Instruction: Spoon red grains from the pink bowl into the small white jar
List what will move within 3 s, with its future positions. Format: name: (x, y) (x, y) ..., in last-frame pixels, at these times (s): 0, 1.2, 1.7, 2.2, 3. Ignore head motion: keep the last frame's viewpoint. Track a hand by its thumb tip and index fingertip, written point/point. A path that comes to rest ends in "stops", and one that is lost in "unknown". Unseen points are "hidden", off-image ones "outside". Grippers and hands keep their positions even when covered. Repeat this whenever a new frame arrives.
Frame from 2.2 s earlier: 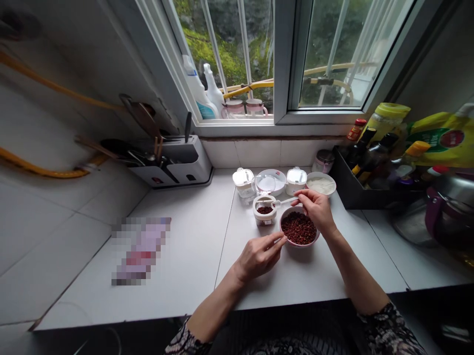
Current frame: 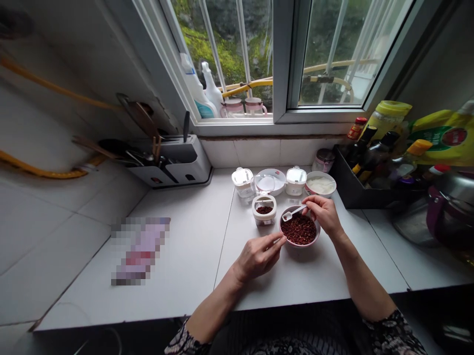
small white plastic spoon: (294, 212) (292, 219) (295, 217) (295, 216) (282, 200)
right hand: (305, 201)/(302, 204) (300, 209)/(295, 214) (305, 207)/(299, 211) (305, 206)/(300, 209) (299, 196)/(295, 196)

